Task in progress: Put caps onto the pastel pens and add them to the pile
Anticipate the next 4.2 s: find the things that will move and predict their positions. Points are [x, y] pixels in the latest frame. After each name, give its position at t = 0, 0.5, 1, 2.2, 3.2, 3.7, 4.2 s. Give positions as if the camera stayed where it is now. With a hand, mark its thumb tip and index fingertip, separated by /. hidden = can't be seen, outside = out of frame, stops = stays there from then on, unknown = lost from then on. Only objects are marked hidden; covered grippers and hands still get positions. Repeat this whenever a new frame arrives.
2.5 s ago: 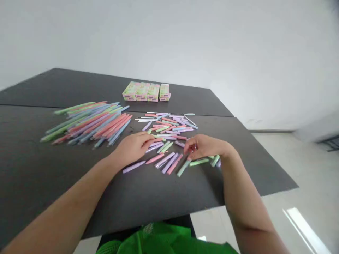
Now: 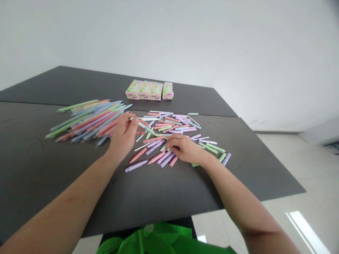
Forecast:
pale teal pen cap: [142, 126] [143, 134] [148, 136] [156, 142] [161, 145] stops
pink pen cap: [174, 161] [174, 161] [174, 161] [174, 161] [180, 160] [167, 140] [160, 137]
left hand: [140, 118]/[140, 119] [144, 122]/[145, 125] [150, 126]/[152, 128] [159, 143]/[165, 141] [157, 139]/[164, 138] [166, 142]/[170, 127] [158, 133]/[160, 131]
right hand: [175, 148]/[166, 151] [194, 131]/[186, 131] [172, 147]/[167, 147] [188, 136]/[183, 138] [190, 160]/[187, 156] [171, 154]/[172, 153] [169, 151]/[167, 156]

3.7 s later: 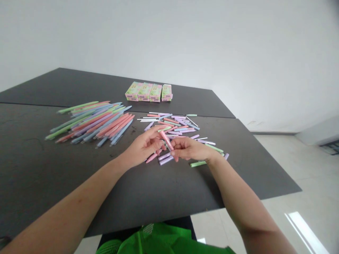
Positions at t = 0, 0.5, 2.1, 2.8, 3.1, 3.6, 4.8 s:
pink pen cap: [167, 140] [160, 137] [133, 121] [144, 135] stops
left hand: [166, 142]/[169, 128] [158, 134]/[160, 132] [137, 124]/[138, 117] [148, 140]/[147, 136] [147, 139]/[148, 136] stops
right hand: [170, 155]/[171, 153] [168, 151]/[167, 157] [191, 139]/[188, 138] [195, 127]/[193, 127] [194, 129]/[191, 128] [185, 145]/[186, 144] [169, 148]/[161, 143]

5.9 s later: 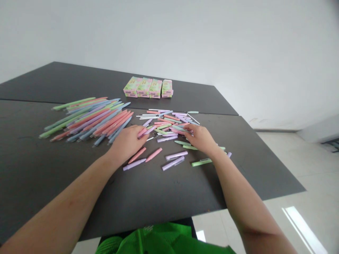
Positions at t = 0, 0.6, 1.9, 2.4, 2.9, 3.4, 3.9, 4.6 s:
pale teal pen cap: [180, 129] [181, 135] [168, 138] [181, 129] hidden hidden hidden hidden
pink pen cap: [142, 133] [143, 133] [149, 138] [145, 133] [145, 134] [147, 135] [139, 127] [155, 142]
purple pen cap: [177, 155] [177, 155] [177, 155] [177, 155] [176, 156] [176, 135] hidden hidden
purple pen cap: [173, 164] [173, 164] [173, 164] [173, 164] [171, 163] [174, 136] hidden hidden
left hand: [147, 135]/[146, 136] [147, 135]/[145, 137] [158, 139]/[159, 137] [151, 134]/[154, 131] [152, 135]/[155, 133] [153, 137]/[155, 136] [147, 129]/[148, 127] [162, 150]/[159, 147]
right hand: [185, 133]/[183, 130] [187, 139]/[186, 138] [178, 136]/[169, 134] [181, 131]/[178, 126] [177, 165]/[172, 157] [175, 142]/[173, 136] [188, 128]/[186, 124] [221, 149]/[218, 141]

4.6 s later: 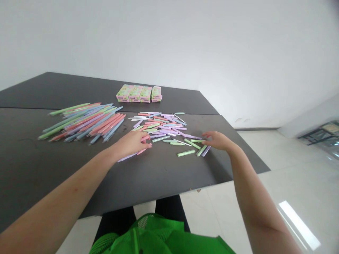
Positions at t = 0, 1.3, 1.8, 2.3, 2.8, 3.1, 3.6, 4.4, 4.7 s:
pink pen cap: [145, 138] hidden hidden [146, 131] [144, 136] [144, 136] [144, 136] [138, 130] [138, 128]
purple pen cap: [206, 151] [200, 148] [195, 136] [168, 122] [164, 132] stops
green pen cap: [202, 150] [197, 148] [193, 138] [163, 125] [156, 133] [156, 133] [155, 135] [151, 127] [147, 128]
left hand: [152, 144]/[149, 143] [173, 150]/[173, 150] [164, 152]/[164, 151] [152, 132]/[155, 128] [151, 136]/[154, 134] [151, 135]/[154, 133] [151, 135]/[154, 134] [148, 130]/[150, 129] [147, 128]/[147, 133]
right hand: [203, 142]/[202, 136] [198, 149]/[200, 146] [194, 140]/[198, 142] [166, 130]/[165, 131] [162, 132]/[158, 132] [163, 132]/[159, 130] [160, 134]/[159, 134] [161, 132]/[160, 132] [161, 128]/[160, 130]

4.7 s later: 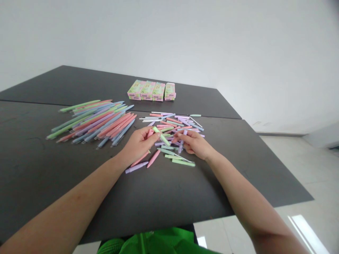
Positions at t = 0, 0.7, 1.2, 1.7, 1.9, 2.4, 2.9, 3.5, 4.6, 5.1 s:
pink pen cap: [150, 133] [146, 138] [153, 136] [156, 138] [158, 139] [160, 142] [162, 140] stops
purple pen cap: [182, 142] [183, 139] [183, 138] [179, 126] [177, 127] [173, 128] [173, 127] [166, 133] [160, 136] [155, 131]
green pen cap: [162, 136] [152, 136] [158, 132] [156, 128] [157, 126] [158, 130] [154, 132] [151, 150] stops
left hand: [161, 135]/[161, 139] [154, 126]/[152, 133] [159, 124]/[161, 127] [159, 123]/[161, 124] [159, 122]/[160, 122] [161, 126]/[165, 125] [161, 130]/[162, 127] [163, 131]/[166, 125] [163, 134]/[162, 124] [156, 131]/[155, 119]
right hand: [177, 135]/[175, 136] [172, 137]/[171, 142] [182, 140]/[185, 141] [182, 132]/[183, 138] [180, 131]/[182, 136] [177, 136]/[179, 138] [178, 136]/[179, 138] [173, 143]/[170, 142] [166, 151]/[163, 151] [184, 131]/[183, 132]

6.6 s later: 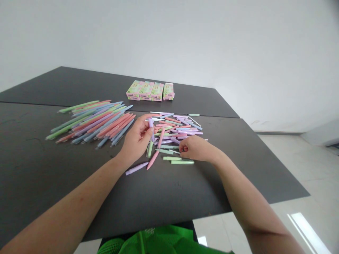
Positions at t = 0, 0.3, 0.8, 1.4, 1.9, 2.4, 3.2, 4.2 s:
purple pen cap: [152, 130] [153, 131] [162, 135] [164, 138] [165, 138] [165, 139] [160, 132] [159, 132]
thin white pen refill: [177, 152] [178, 151] [184, 134] [184, 127] [175, 131] [172, 135] [164, 129] [164, 128]
left hand: [154, 129]/[154, 118] [156, 131]/[157, 119] [163, 139]/[169, 128] [165, 142]/[172, 130] [165, 142]/[172, 132] [167, 142]/[173, 133] [161, 135]/[166, 128] [161, 136]/[164, 131]
right hand: [183, 154]/[182, 155] [184, 153]/[184, 153] [183, 133]/[184, 135] [185, 124]/[182, 129] [181, 128]/[178, 127] [175, 135]/[173, 133] [179, 136]/[175, 127] [194, 122]/[191, 122]

